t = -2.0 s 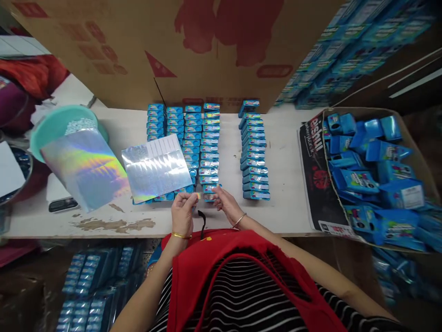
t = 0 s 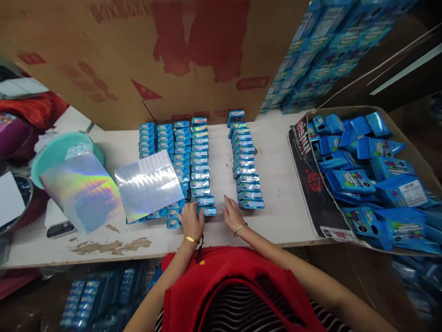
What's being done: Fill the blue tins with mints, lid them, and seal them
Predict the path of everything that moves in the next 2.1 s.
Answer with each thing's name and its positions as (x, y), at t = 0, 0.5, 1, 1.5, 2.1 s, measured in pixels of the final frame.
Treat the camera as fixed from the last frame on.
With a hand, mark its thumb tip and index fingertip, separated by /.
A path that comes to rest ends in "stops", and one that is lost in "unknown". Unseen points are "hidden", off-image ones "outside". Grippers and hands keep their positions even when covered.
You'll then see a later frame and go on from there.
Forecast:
left hand: (203, 209)/(200, 202) (204, 213)/(207, 186) (208, 208)/(210, 183) (219, 208)/(219, 183) (200, 156)/(188, 153)
right hand: (222, 205)/(221, 194) (188, 131)/(190, 121) (189, 132)/(191, 124) (191, 134)/(193, 124) (188, 139)/(192, 129)

